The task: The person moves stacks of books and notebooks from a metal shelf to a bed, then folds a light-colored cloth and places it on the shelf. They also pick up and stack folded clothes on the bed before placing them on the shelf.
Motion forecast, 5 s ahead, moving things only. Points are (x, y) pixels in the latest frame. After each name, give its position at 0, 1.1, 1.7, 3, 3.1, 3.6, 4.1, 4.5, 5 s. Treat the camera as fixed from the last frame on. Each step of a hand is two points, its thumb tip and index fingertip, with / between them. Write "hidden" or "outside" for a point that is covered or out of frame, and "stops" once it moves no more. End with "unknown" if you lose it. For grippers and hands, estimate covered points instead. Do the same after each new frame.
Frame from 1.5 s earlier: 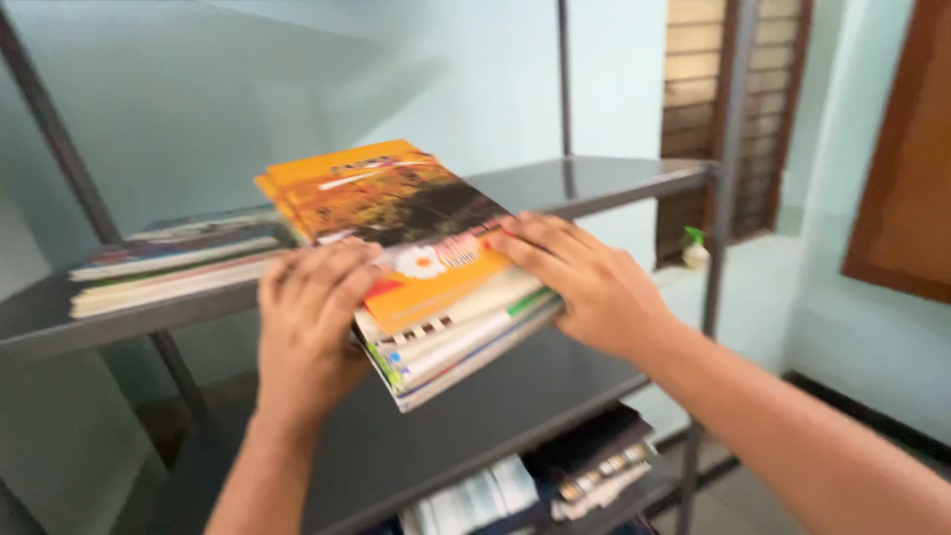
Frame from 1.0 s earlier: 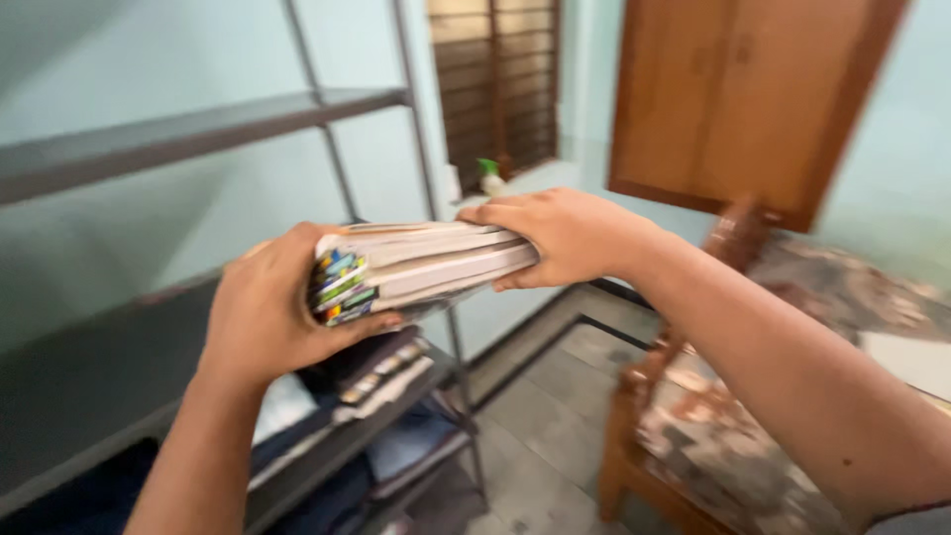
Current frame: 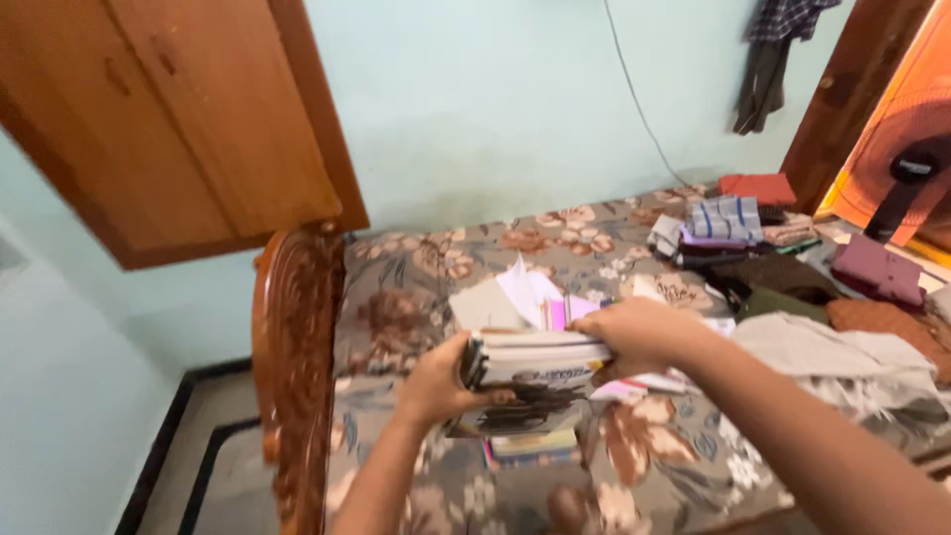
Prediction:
stack of notebooks with orange cover: (529, 383) (521, 357) (524, 310) stops
left hand: (510, 399)/(490, 344) (462, 420)/(429, 389) outside unknown
right hand: (605, 387)/(574, 338) (514, 410)/(489, 377) outside unknown

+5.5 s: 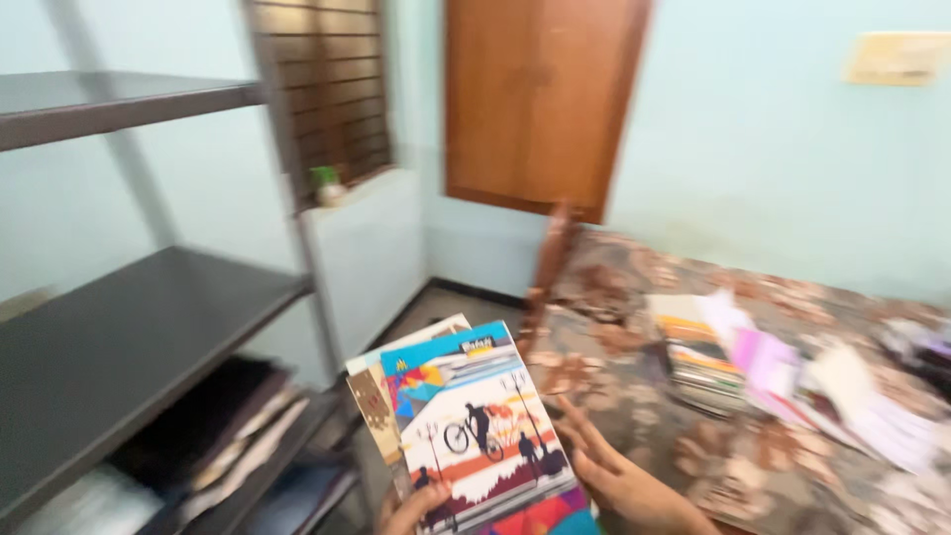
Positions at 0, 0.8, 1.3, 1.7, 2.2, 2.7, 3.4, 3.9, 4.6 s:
stack of notebooks with blue bicycle cover: (473, 434) (646, 370) (682, 346) (725, 302) (717, 337) (713, 357) (722, 364) (714, 368) hidden
left hand: (441, 484)/(439, 461) (606, 376)/(598, 366) (658, 343)/(646, 346) (707, 289)/(689, 277) (693, 335)/(685, 312) (702, 344)/(678, 335) (729, 397)/(724, 354) (751, 411)/(744, 376) outside
right hand: (576, 453)/(558, 402) (684, 367)/(679, 368) (713, 342)/(724, 353) (749, 305)/(775, 307) (721, 357)/(737, 362) (733, 354)/(748, 367) (718, 399)/(728, 380) (762, 423)/(782, 412) outside

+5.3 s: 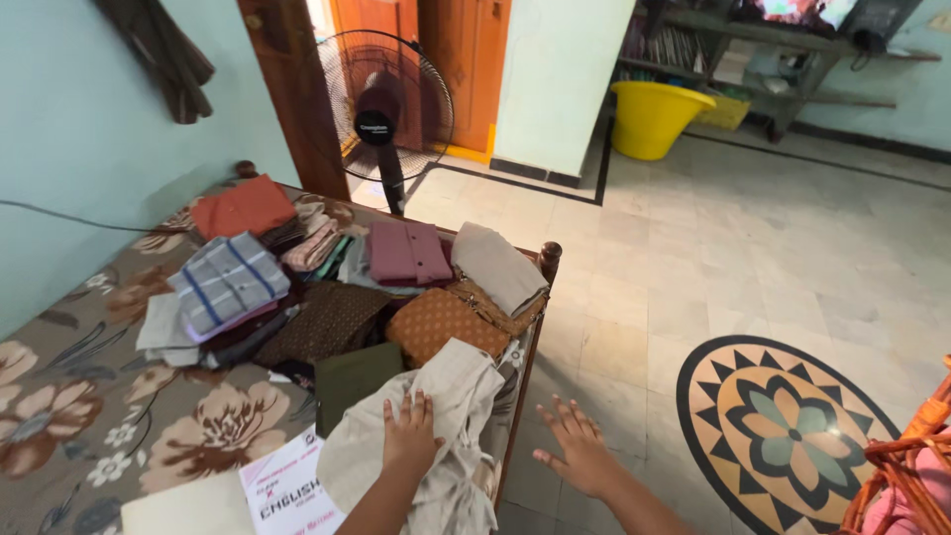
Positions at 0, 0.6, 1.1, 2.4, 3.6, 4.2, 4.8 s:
light beige checked cloth: (423, 443) (486, 426) (776, 528) hidden hidden hidden hidden
left hand: (444, 439)/(427, 397) (532, 405)/(531, 402) outside unknown
right hand: (537, 454)/(542, 409) (588, 440)/(588, 395) (902, 514)/(903, 480) unknown

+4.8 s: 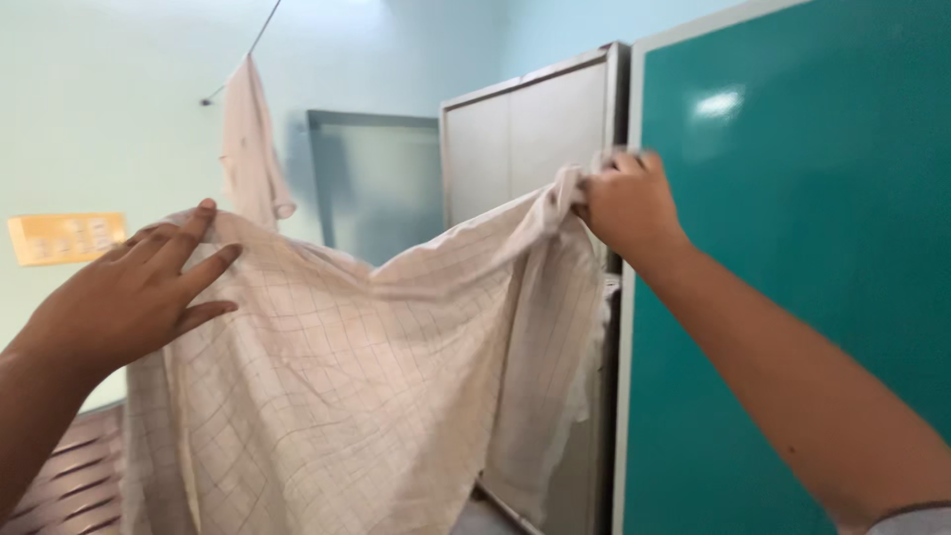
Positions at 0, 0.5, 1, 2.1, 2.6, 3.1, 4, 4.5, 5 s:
light beige checked cloth: (364, 379) (470, 280) (458, 229) (441, 147) (444, 202) (482, 221) (453, 237) (500, 251) (476, 227)
left hand: (230, 311)/(228, 243) (307, 229)/(322, 172) (256, 97)/(244, 32) outside (382, 84)/(387, 90) (417, 68)/(423, 103) (386, 90)/(393, 124) (392, 107)/(402, 122) (371, 79)/(376, 69)
right hand: (589, 201)/(605, 199) (751, 10)/outside (736, 107)/(756, 41) outside outside outside outside outside outside

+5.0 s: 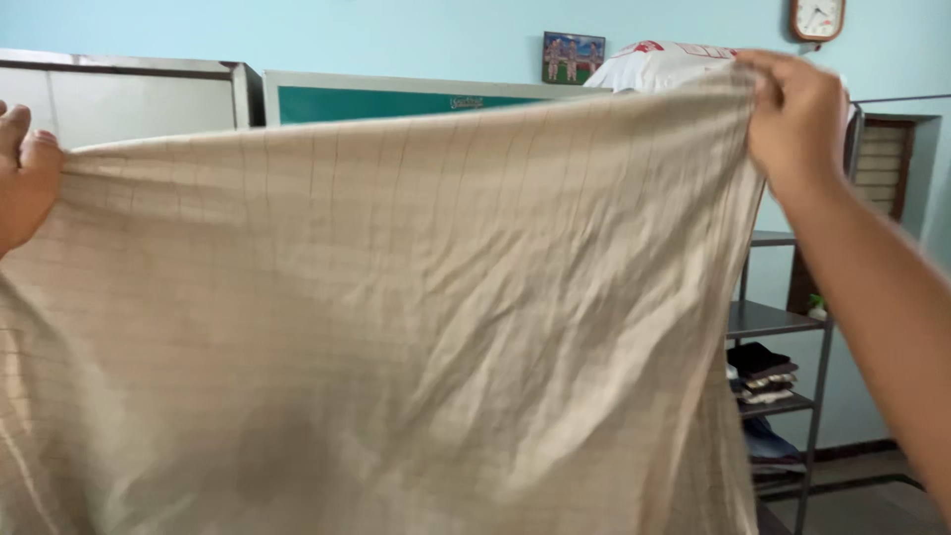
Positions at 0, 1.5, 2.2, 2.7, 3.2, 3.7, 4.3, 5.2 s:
light beige checked cloth: (386, 327) (376, 312) (450, 283) (306, 260) (303, 282) (350, 257) hidden hidden
left hand: (38, 124)/(26, 102) outside outside outside (401, 141)/(368, 20) (575, 354)/(558, 248) (921, 497)/(830, 384) outside
right hand: (764, 86)/(742, 65) (662, 80)/(673, 86) (704, 59)/(720, 44) (462, 71)/outside (435, 174)/(457, 79) (591, 313)/(625, 228) outside outside

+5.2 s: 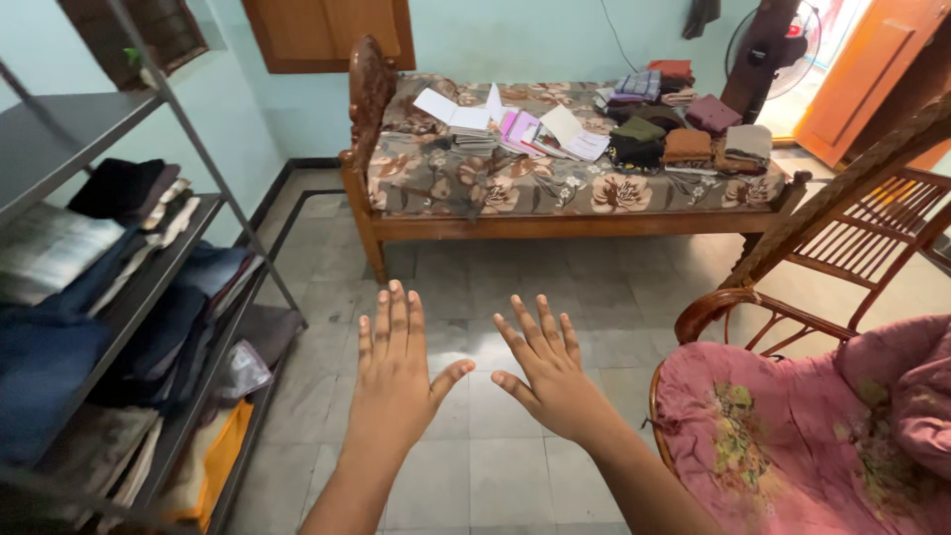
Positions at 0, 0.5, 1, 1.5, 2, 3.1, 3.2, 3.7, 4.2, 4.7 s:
stack of notebooks with blue bicycle cover: (470, 122) (470, 122) (470, 122) (470, 122) (470, 122) (470, 122) (485, 123) (487, 133) (501, 139) (505, 140)
left hand: (473, 365)/(407, 294) (495, 231)/(447, 189) (513, 184)/(483, 147) (534, 147)/(519, 114) (575, 115)/(575, 82) (438, 114)/(431, 129) (449, 117)/(450, 127) (479, 129)/(464, 126) (498, 139)/(477, 135) (499, 136)/(477, 138)
right hand: (494, 376)/(500, 319) (521, 244)/(525, 208) (536, 172)/(542, 148) (558, 149)/(571, 136) (608, 108)/(627, 85) (517, 107)/(519, 100) (513, 104)/(515, 105) (497, 130)/(508, 134) (511, 127)/(510, 139) (506, 116)/(506, 130)

